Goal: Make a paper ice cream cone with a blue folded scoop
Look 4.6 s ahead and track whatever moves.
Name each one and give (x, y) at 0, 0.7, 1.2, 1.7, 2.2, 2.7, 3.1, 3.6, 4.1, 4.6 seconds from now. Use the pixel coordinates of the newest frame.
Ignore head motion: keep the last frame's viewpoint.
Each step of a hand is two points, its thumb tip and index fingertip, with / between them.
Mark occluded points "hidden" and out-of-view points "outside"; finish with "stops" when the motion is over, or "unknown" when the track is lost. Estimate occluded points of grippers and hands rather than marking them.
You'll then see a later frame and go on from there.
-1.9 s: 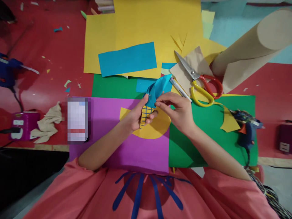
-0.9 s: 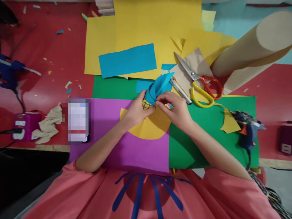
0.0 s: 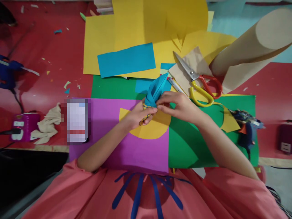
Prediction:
left hand: (160, 109)/(154, 105) (163, 114)/(155, 113) (163, 108)/(153, 94) (161, 106)/(158, 101) (154, 93)/(154, 112) (145, 89)/(152, 113) (148, 91)/(152, 115) (159, 96)/(157, 100) (154, 95)/(159, 108) (150, 94)/(159, 110)
right hand: (156, 107)/(156, 109) (158, 108)/(158, 110) (159, 101)/(162, 102) (160, 107)/(163, 107) (159, 106)/(160, 106) (158, 105)/(156, 106) (157, 106)/(158, 110) (161, 104)/(159, 106) (158, 99)/(162, 94) (157, 100)/(166, 90)

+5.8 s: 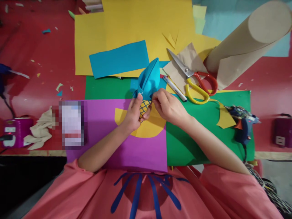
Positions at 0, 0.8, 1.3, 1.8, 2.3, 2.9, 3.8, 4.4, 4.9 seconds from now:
paper ice cream cone with blue folded scoop: (147, 89) (150, 91) (157, 97) (157, 99) (149, 95) (147, 94) (150, 95) (151, 98) (151, 94)
left hand: (140, 88)/(148, 104) (140, 91)/(150, 97) (159, 107)/(152, 93) (160, 112)/(155, 100) (154, 103)/(150, 97) (149, 102)/(151, 105) (156, 102)/(157, 96) (150, 98)/(161, 102) (154, 101)/(151, 96)
right hand: (154, 100)/(152, 103) (156, 100)/(151, 103) (165, 84)/(163, 80) (157, 83)/(161, 88) (161, 87)/(154, 81) (152, 102)/(154, 105) (151, 107)/(152, 110) (154, 108)/(155, 110) (161, 93)/(161, 92)

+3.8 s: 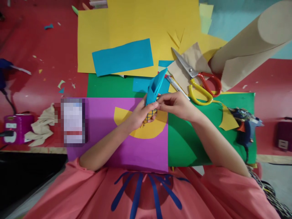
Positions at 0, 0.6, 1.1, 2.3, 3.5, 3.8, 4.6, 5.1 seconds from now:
paper ice cream cone with blue folded scoop: (153, 95) (154, 97) (154, 94) (163, 103) (164, 94) stops
left hand: (159, 102)/(160, 96) (154, 98)/(164, 102) (157, 101)/(154, 96) (168, 115)/(162, 103) (163, 108)/(158, 97) (167, 112)/(162, 102) (163, 105)/(164, 105) (161, 104)/(159, 89)
right hand: (154, 107)/(155, 110) (157, 107)/(158, 110) (165, 93)/(164, 92) (174, 74)/(169, 85) (160, 88)/(166, 72) (156, 95)/(161, 82) (154, 96)/(160, 90) (154, 97)/(156, 84)

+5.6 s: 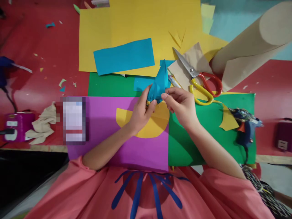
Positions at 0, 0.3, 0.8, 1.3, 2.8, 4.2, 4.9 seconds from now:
paper ice cream cone with blue folded scoop: (157, 89) (160, 91) (162, 93) (162, 89) (154, 99) (150, 98) (140, 91)
left hand: (156, 100)/(153, 85) (159, 104)/(156, 85) (160, 106)/(157, 87) (159, 102)/(153, 85) (156, 109)/(157, 110) (152, 101)/(157, 102) (141, 89)/(149, 90)
right hand: (160, 95)/(162, 97) (154, 98)/(165, 108) (154, 102)/(170, 115) (155, 96)/(168, 107) (156, 90)/(156, 89) (161, 89)/(158, 84) (147, 110)/(148, 100)

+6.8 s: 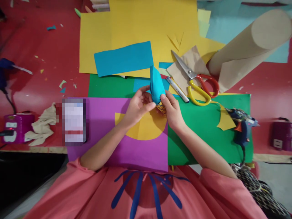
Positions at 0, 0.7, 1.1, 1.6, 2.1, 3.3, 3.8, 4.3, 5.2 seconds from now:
paper ice cream cone with blue folded scoop: (157, 91) (151, 96) (151, 96) (149, 99) (151, 100) (149, 93) (144, 95) (145, 96) (149, 100)
dark blue glue gun with scrap-covered nozzle: (243, 125) (243, 125) (243, 125) (243, 125) (243, 125) (243, 125) hidden hidden (188, 111)
left hand: (157, 102)/(152, 90) (156, 111)/(148, 82) (154, 108)/(150, 95) (155, 107)/(152, 100) (155, 112)/(133, 85) (157, 108)/(147, 71) (150, 108)/(148, 72) (150, 111)/(145, 71) (155, 113)/(160, 82)
right hand: (161, 95)/(156, 96) (158, 96)/(151, 107) (158, 101)/(150, 100) (158, 104)/(149, 99) (156, 108)/(150, 98) (155, 100)/(154, 105) unknown

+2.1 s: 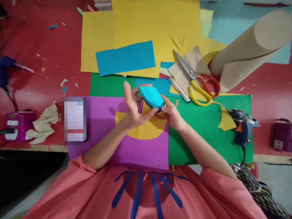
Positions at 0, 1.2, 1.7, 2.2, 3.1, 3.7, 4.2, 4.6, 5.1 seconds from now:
paper ice cream cone with blue folded scoop: (153, 99) (151, 93) (146, 94) (147, 95) (151, 100) (151, 97) (146, 96) (148, 99) (151, 100)
dark blue glue gun with scrap-covered nozzle: (244, 126) (244, 126) hidden hidden (190, 111) (196, 106) (234, 124) (229, 125) (229, 125)
left hand: (157, 111)/(136, 85) (159, 108)/(150, 70) (151, 107)/(151, 72) (151, 111)/(147, 71) (156, 112)/(162, 81) (154, 111)/(159, 75) (151, 106)/(134, 67) (153, 107)/(137, 73) (156, 109)/(141, 76)
right hand: (157, 108)/(151, 98) (156, 99)/(156, 104) unknown

